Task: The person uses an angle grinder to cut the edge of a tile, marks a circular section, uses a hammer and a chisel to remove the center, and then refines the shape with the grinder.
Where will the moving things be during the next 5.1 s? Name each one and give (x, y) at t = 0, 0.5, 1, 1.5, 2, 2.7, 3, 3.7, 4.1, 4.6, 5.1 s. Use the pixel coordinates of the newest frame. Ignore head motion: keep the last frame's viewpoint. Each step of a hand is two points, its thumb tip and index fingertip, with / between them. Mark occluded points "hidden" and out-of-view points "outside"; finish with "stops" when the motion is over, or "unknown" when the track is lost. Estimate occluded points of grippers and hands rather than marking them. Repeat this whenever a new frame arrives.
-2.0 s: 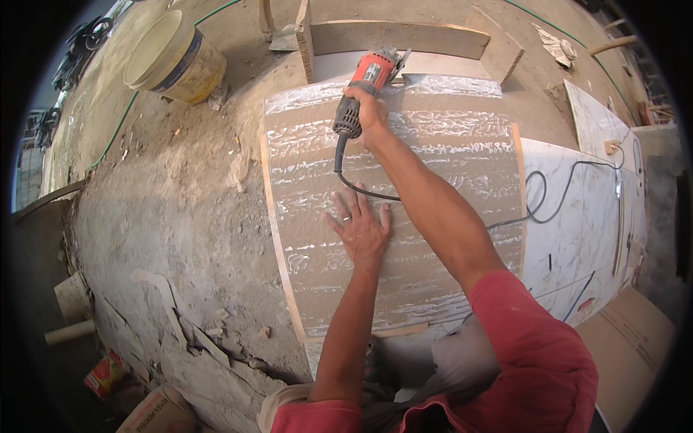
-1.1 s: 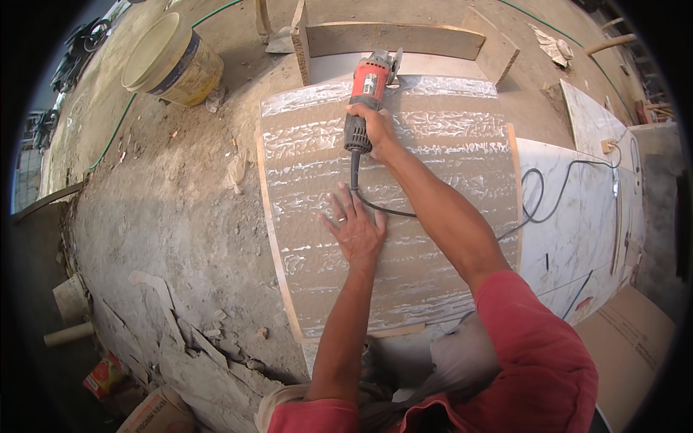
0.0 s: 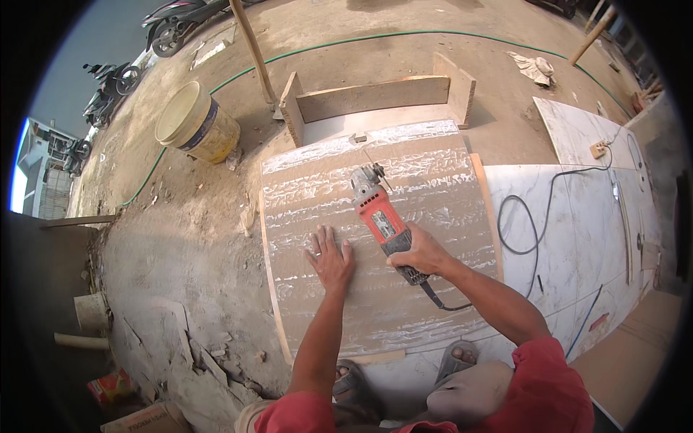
red and black angle grinder: (387, 225) (432, 252) (448, 257) (446, 260) (566, 238) (578, 233) stops
gray PVC elbow fitting: hidden hidden hidden hidden (491, 378) (491, 378) (491, 378) (491, 378) (491, 378) (487, 371) (497, 306)
left hand: (346, 244)/(326, 227) (406, 241)/(434, 232) (414, 243)/(449, 240) (411, 247)/(444, 242) (451, 310)/(454, 282) (444, 312)/(450, 285) unknown
right hand: (391, 261)/(397, 235) (435, 290)/(435, 257) (449, 292)/(443, 266) (445, 298)/(440, 274) (551, 256)/(561, 253) (564, 252)/(579, 250) (559, 246)/(577, 246) (559, 255)/(579, 248) (536, 349)/(538, 351) (493, 373)/(496, 371) (493, 315)/(501, 297)

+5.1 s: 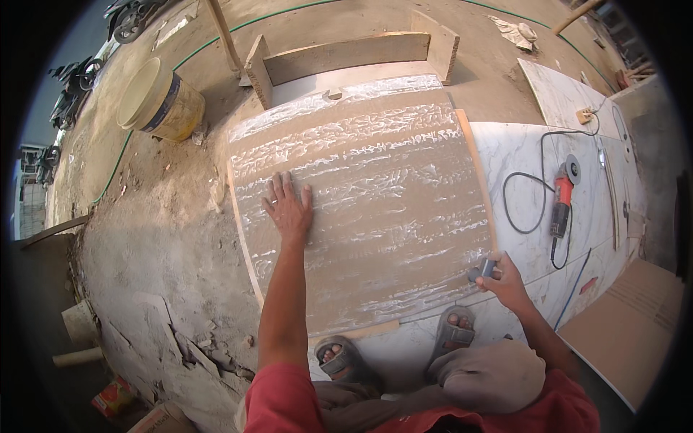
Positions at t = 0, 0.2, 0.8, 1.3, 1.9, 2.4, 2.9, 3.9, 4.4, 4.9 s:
gray PVC elbow fitting: (483, 270) (389, 134) (329, 94) (329, 95) (331, 94) (330, 94) (329, 95) (333, 93) stops
right hand: (479, 279)/(485, 260) (388, 138)/(397, 108) (327, 86)/(339, 88) (323, 87)/(337, 91) (327, 86)/(333, 95) (326, 85)/(336, 93) (324, 81)/(331, 93) (333, 83)/(340, 87) (337, 82)/(344, 87) (336, 82)/(346, 89)

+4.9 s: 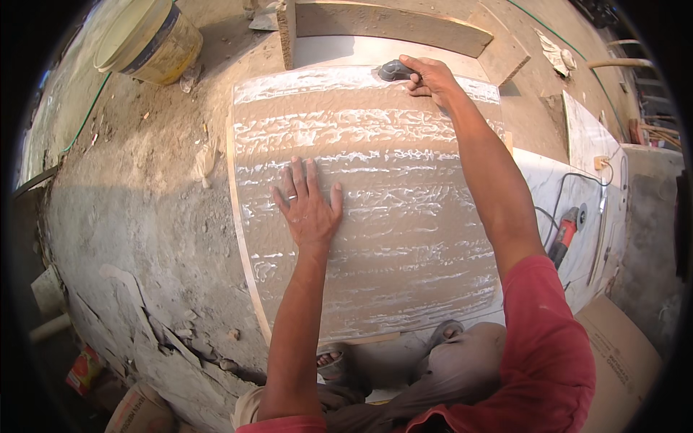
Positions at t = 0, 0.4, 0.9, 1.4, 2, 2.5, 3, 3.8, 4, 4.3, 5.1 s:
gray PVC elbow fitting: (394, 70) (394, 70) (392, 70) (385, 69) (389, 71) (387, 71) stops
right hand: (400, 58)/(404, 68) (402, 60)/(402, 65) (397, 67)/(401, 59) (394, 75)/(391, 63) (401, 76)/(393, 64) (405, 72)/(388, 61) (402, 73)/(390, 62) (382, 79)/(384, 67) (389, 80)/(387, 68) (392, 74)/(390, 64) (388, 68)/(384, 62)

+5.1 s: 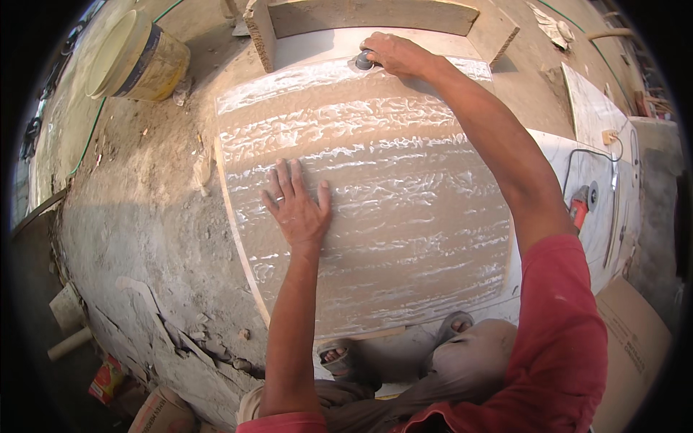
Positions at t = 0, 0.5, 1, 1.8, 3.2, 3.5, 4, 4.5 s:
large notched brown tile: (366, 191) (366, 191) (366, 191) (366, 191) (361, 186) (367, 173) (343, 142) (352, 121)
gray PVC elbow fitting: (365, 60) (368, 54) (436, 161) (496, 245) (393, 42) (407, 9) outside hidden
right hand: (368, 58)/(365, 52) (370, 58)/(363, 46) (437, 167)/(434, 150) (508, 234)/(494, 232) (386, 48)/(399, 33) (400, 19)/(413, 7) unknown

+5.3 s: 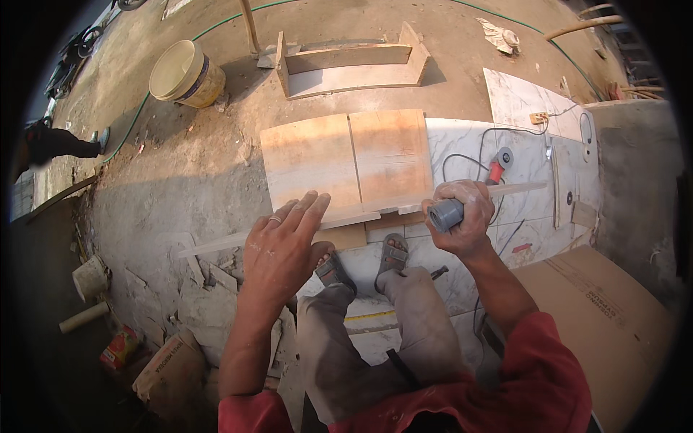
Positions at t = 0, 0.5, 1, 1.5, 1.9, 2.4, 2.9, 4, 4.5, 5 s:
large notched brown tile: (363, 214) (373, 244) (383, 265) (385, 267) (384, 267) (384, 267) (384, 269) (384, 273) (383, 273) (383, 280)
gray PVC elbow fitting: (446, 214) (418, 304) (398, 315) (399, 318) (398, 318) (396, 321) stops
left hand: (324, 240)/(315, 202) (329, 280)/(331, 258) (334, 321)/(347, 295) (335, 325)/(349, 302) (335, 323)/(348, 303) (328, 323)/(347, 301) (334, 321)/(347, 302) (335, 321)/(347, 305) (336, 319)/(347, 304) (338, 324)/(348, 311)
right hand: (434, 200)/(449, 192) (423, 311)/(411, 295) (398, 333)/(406, 310) (403, 328)/(405, 301) (402, 330)/(402, 306) (410, 325)/(402, 308) (391, 328)/(385, 303) (389, 331)/(395, 306) (389, 334)/(395, 305) (392, 333)/(392, 319)

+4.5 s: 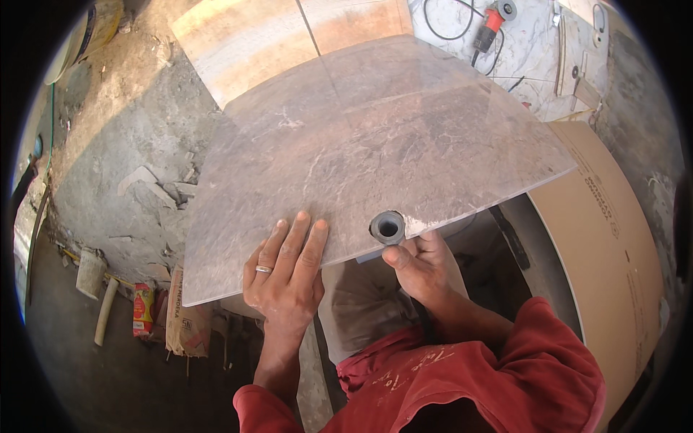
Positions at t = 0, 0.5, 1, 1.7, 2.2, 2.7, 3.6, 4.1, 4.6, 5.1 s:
gray PVC elbow fitting: (387, 232) (390, 236) (391, 241) (390, 240) (389, 239) (388, 241) (377, 205) (377, 206) (382, 220) (385, 222)
left hand: (309, 248)/(320, 221) (314, 252)/(324, 229) (317, 255)/(327, 233) (351, 263)/(358, 242) (366, 262)/(353, 241) (368, 262)/(351, 247) (356, 231)/(339, 195) (351, 229)/(336, 193) (361, 242)/(346, 209) (366, 245)/(355, 214)
right hand: (387, 257)/(390, 208) (392, 256)/(389, 231) (393, 259)/(392, 246) (392, 257)/(384, 241) (392, 257)/(381, 231) (391, 259)/(382, 237) (375, 232)/(370, 176) (390, 230)/(388, 166) (394, 239)/(384, 186) (395, 244)/(382, 196)

